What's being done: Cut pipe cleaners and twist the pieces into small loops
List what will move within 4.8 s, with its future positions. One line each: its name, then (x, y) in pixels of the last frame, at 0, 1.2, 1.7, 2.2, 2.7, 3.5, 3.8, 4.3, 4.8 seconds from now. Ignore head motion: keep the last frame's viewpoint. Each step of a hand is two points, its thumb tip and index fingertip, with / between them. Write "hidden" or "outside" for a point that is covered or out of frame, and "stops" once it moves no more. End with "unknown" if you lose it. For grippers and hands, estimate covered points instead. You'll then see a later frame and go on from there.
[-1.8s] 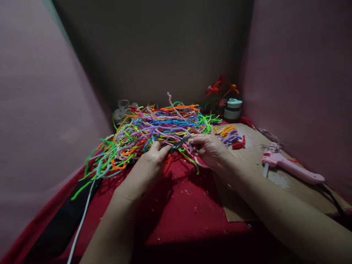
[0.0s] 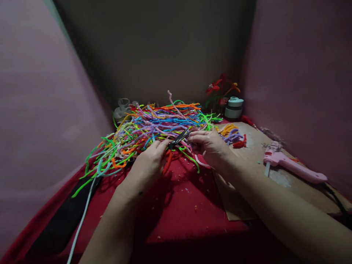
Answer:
scissors with red and yellow handles: (173, 145) (165, 140) (175, 168) (171, 169) stops
light purple pipe cleaner: (190, 136) (189, 137) (190, 142) (161, 138) (130, 143) (150, 135) (167, 140) (173, 147) (174, 147)
left hand: (168, 153)/(172, 141) (162, 151)/(168, 141) (168, 172)/(175, 172) (171, 142)/(171, 149) (115, 128)/(120, 129) (142, 130)/(145, 131) (161, 134)/(164, 132) (172, 141)/(171, 136) (165, 136)/(169, 138)
right hand: (188, 141)/(193, 143) (186, 142)/(188, 140) (187, 138)/(191, 141) (171, 160)/(177, 168) (176, 157)/(179, 163) (179, 139)/(173, 141) (188, 134)/(184, 133) (183, 140)/(181, 138) (184, 139)/(179, 139)

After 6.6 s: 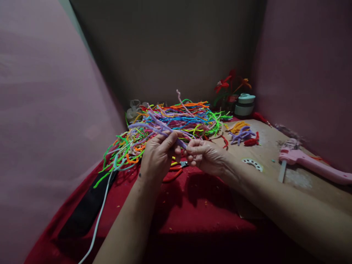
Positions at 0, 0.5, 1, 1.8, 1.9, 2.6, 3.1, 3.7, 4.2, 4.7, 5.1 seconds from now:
light purple pipe cleaner: (166, 131) (169, 131) (167, 133) (173, 132) (175, 132) (179, 138) (195, 148) (181, 144) (186, 135) (182, 138) (184, 142)
left hand: (178, 133)/(182, 135) (183, 137)/(183, 142) (180, 136)/(177, 146) (184, 142)/(180, 145) (184, 142)/(180, 146) (187, 145)/(186, 146) (184, 150)/(184, 152) (181, 143)/(178, 145) (184, 145)/(182, 151) (178, 141)/(178, 143) (181, 144)/(183, 144)
right hand: (186, 151)/(192, 150) (183, 153)/(186, 155) (182, 154)/(185, 157) (183, 149)/(184, 151) (183, 149)/(185, 152) (186, 147)/(188, 153) (184, 151)/(190, 155) (188, 146)/(186, 150) stops

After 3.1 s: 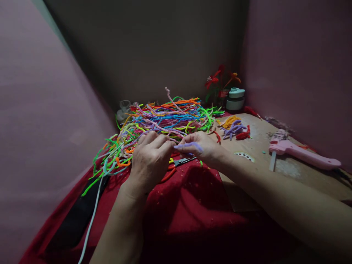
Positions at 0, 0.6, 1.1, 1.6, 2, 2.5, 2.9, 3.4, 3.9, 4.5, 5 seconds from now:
light purple pipe cleaner: (186, 147) (170, 144) (175, 134) (171, 138) (173, 141) (174, 145) (173, 144) (172, 143) (175, 147) stops
left hand: (174, 149)/(175, 152) (169, 142)/(167, 144) (173, 145)/(171, 151) (167, 140)/(167, 143) (170, 143)/(172, 143) (170, 145)/(170, 150) (170, 141)/(171, 146) (171, 141)/(170, 145) (174, 143)/(175, 146) (173, 141)/(175, 141) (173, 139)/(173, 146)
right hand: (175, 150)/(181, 154) (177, 145)/(175, 149) (179, 147)/(177, 153) (173, 145)/(176, 151) (175, 144)/(177, 150) (176, 141)/(173, 140) (173, 148)/(174, 155) (172, 147)/(177, 154) (171, 149)/(175, 155) (175, 152)/(180, 160) (174, 153)/(178, 161)

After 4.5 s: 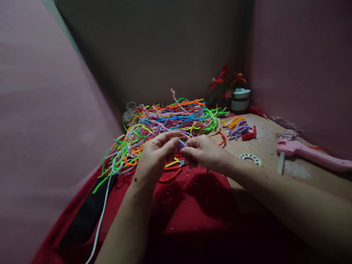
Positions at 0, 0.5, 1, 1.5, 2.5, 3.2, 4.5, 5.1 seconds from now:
light purple pipe cleaner: (181, 145) (179, 147) (178, 150) (179, 150) (191, 138) (193, 136) (191, 136) (187, 137)
left hand: (180, 140)/(182, 141) (180, 139)/(179, 145) (177, 142)/(175, 145) (179, 142)/(179, 147) (200, 150)/(195, 155) (193, 148)/(190, 153) (191, 153)/(198, 151) (183, 147)/(185, 147)
right hand: (181, 151)/(186, 159) (180, 153)/(185, 160) (177, 158)/(185, 165) (176, 156)/(184, 162) (186, 137)/(189, 137) (187, 136)/(189, 139) (188, 138)/(189, 140) (188, 144)/(187, 145)

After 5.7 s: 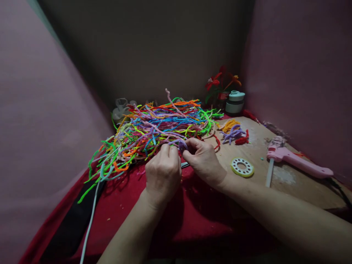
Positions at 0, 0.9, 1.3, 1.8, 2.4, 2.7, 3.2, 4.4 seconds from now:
light purple pipe cleaner: (180, 145) (180, 143) (178, 146) (178, 150) (186, 149) (185, 150) (183, 149) (173, 143)
left hand: (177, 153)/(176, 157) (177, 149)/(168, 140) (180, 152)/(178, 156) (181, 156)/(181, 157) (182, 155)/(183, 150) (180, 158)/(182, 163) (183, 155)/(181, 158) (174, 148)/(173, 155)
right hand: (184, 153)/(180, 152) (182, 150)/(181, 149) (180, 154)/(177, 151) (178, 149)/(182, 156) (184, 143)/(187, 149) (184, 143)/(186, 150) (180, 147)/(183, 152) (180, 142)/(183, 144)

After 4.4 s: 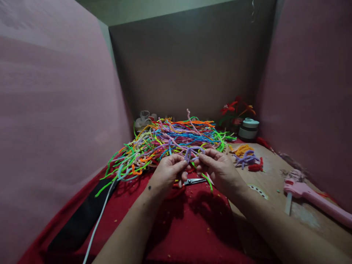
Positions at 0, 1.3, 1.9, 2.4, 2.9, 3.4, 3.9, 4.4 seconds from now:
light purple pipe cleaner: (190, 155) (191, 159) (197, 166) (196, 167) (196, 168) (194, 159) (189, 166) (190, 168)
left hand: (190, 161)/(187, 167) (196, 168)/(197, 166) (195, 171)/(190, 174) (189, 166)/(190, 165) (198, 175)/(194, 180) (198, 171)/(192, 173) (189, 162)/(187, 164) (188, 164)/(188, 167)
right hand: (198, 156)/(199, 159) (192, 165)/(196, 169) (195, 160)/(196, 167) (194, 163)/(196, 167) (197, 161)/(200, 165) (194, 163)/(190, 169) (186, 172)/(188, 179) (186, 174)/(192, 182)

